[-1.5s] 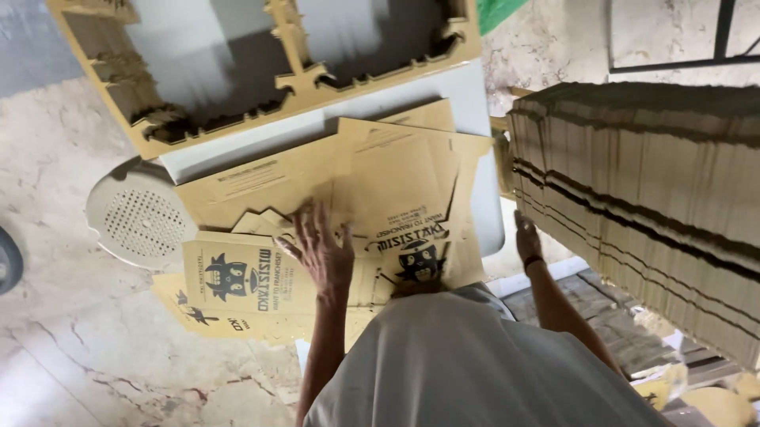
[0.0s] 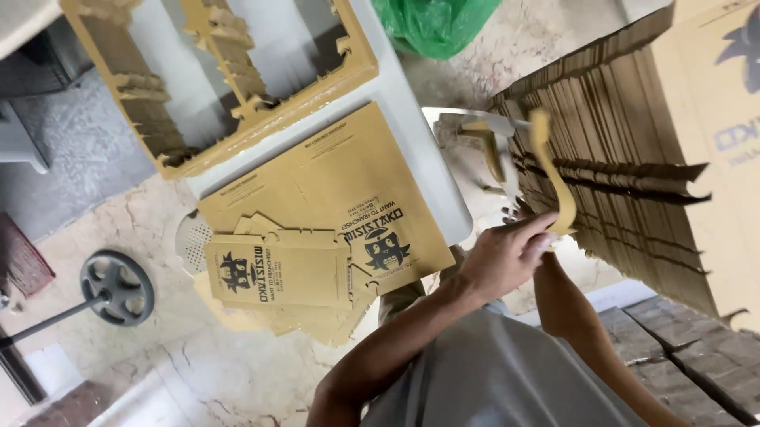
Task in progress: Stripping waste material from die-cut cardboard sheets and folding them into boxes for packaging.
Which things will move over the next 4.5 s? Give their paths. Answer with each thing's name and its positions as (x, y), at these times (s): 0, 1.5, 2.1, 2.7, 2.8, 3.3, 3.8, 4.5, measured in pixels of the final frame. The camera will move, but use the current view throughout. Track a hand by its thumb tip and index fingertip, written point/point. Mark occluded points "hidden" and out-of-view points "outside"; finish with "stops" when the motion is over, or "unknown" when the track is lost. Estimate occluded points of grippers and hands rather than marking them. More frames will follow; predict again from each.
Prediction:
cardboard waste frame: (534, 178) (278, 324) (87, 60) (194, 32) (202, 36) (189, 38) (250, 119) (250, 119)
left hand: (539, 241)/(559, 219) (177, 346)/(173, 324) outside (127, 123)/(95, 110) (131, 123)/(102, 111) (177, 163)/(150, 133) (193, 199)/(165, 173) (223, 320)/(232, 318)
right hand: (514, 178)/(513, 180) (409, 290)/(403, 278) outside (356, 40)/(353, 29) (356, 41)/(361, 29) (338, 67)/(337, 27) (336, 102)/(318, 84) (317, 284)/(303, 248)

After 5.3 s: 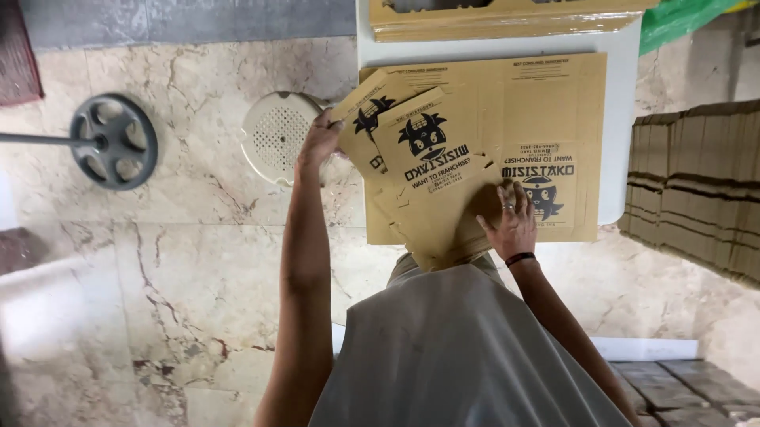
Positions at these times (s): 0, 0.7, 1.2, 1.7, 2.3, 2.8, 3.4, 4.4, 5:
bunch of printed die-cut box blanks: (427, 172) (433, 190) (400, 210) (443, 173) (430, 154) (714, 189) outside outside hidden
printed two-box cardboard sheet: (499, 142) (499, 142) (499, 142) (499, 142) (499, 142) (499, 142) (499, 142) (499, 142) (470, 141)
left hand: (354, 126)/(344, 110) (384, 132)/(359, 110) (355, 177)/(347, 168) (362, 162)/(362, 132) (355, 141)/(350, 125) (700, 72)/(695, 46) outside (562, 240)/(554, 220) (392, 200)/(371, 179)
right hand: (478, 215)/(498, 185) (510, 228)/(529, 219) (459, 244)/(465, 241) (498, 209)/(515, 184) (524, 200)/(521, 199) outside outside (612, 226)/(619, 231) (578, 203)/(581, 208)

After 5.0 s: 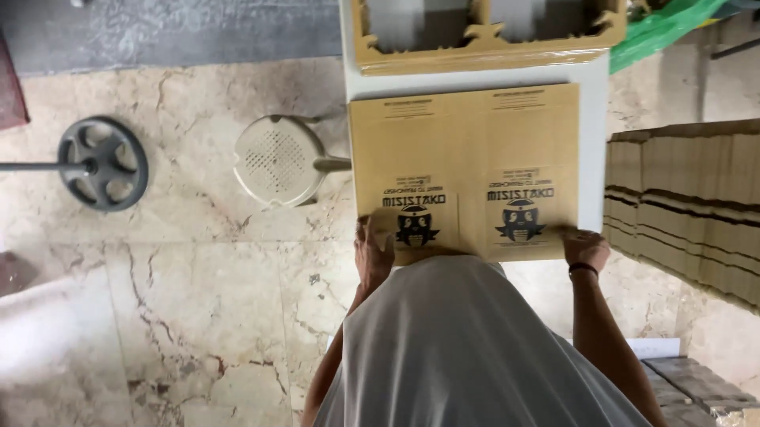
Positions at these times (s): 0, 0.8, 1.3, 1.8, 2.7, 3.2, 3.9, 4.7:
printed two-box cardboard sheet: (465, 176) (463, 170) (464, 169) (452, 179) (445, 185) (449, 187) stops
left hand: (394, 236)/(373, 217) (412, 245)/(387, 222) (409, 239)/(392, 216) (367, 249)/(362, 237) (543, 268)/(567, 215) (540, 263)/(567, 214) (544, 264)/(568, 212) (550, 252)/(566, 211)
right hand: (569, 232)/(572, 236) (572, 232)/(581, 232) (570, 232)/(566, 231) (558, 255)/(551, 257) (543, 269)/(530, 276) (541, 268)/(535, 282) (546, 264)/(539, 273) (586, 263)/(571, 265)

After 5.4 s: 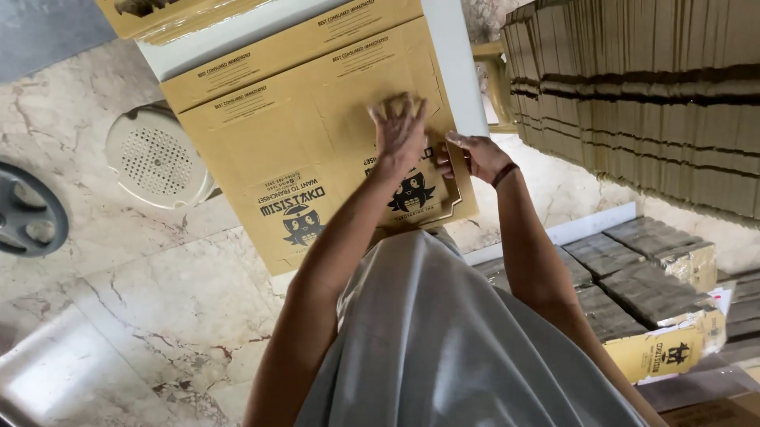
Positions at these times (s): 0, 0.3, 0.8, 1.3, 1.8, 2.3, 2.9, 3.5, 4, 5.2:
printed two-box cardboard sheet: (327, 145) (325, 144) (327, 144) (328, 141) (327, 147) (324, 152) (334, 151) (337, 157) (332, 175) (328, 187)
left hand: (416, 137)/(427, 98) (439, 117)/(400, 61) (436, 121)/(403, 67) (415, 139)/(404, 80) (423, 130)/(424, 87) (423, 127)/(427, 89) (416, 134)/(419, 84) (329, 234)/(321, 198) (340, 235)/(325, 189) (251, 226)/(231, 212)
right hand: (445, 133)/(442, 148) (443, 133)/(442, 151) (447, 131)/(445, 150) (454, 120)/(449, 139) (430, 84)/(448, 103) (418, 78)/(433, 96) (509, 117)/(496, 126) (356, 242)/(363, 244) (343, 241)/(353, 248) (284, 268)/(297, 263)

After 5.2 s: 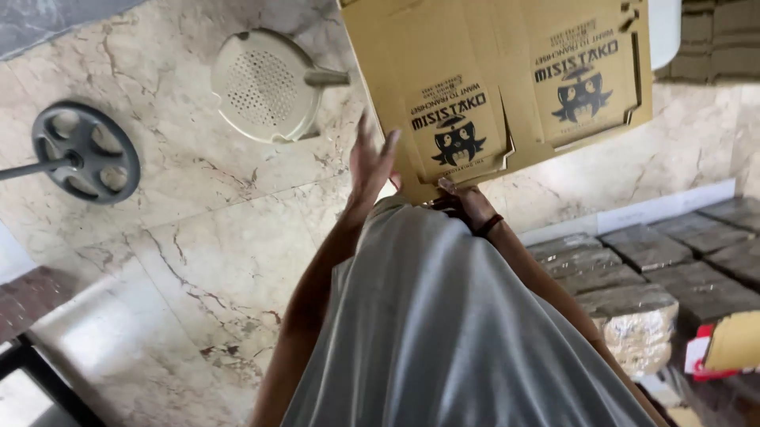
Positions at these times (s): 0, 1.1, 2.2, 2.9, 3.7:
printed two-box cardboard sheet: (499, 83) (523, 29) (495, 37) stops
left hand: (405, 128)/(381, 113) (417, 111)/(422, 122) (419, 101)/(421, 109) (388, 96)/(398, 118) (368, 88)/(389, 102)
right hand: (436, 177)/(434, 182) (420, 136)/(438, 143) (373, 96)/(396, 94) (357, 96)/(392, 99) (369, 90)/(389, 111)

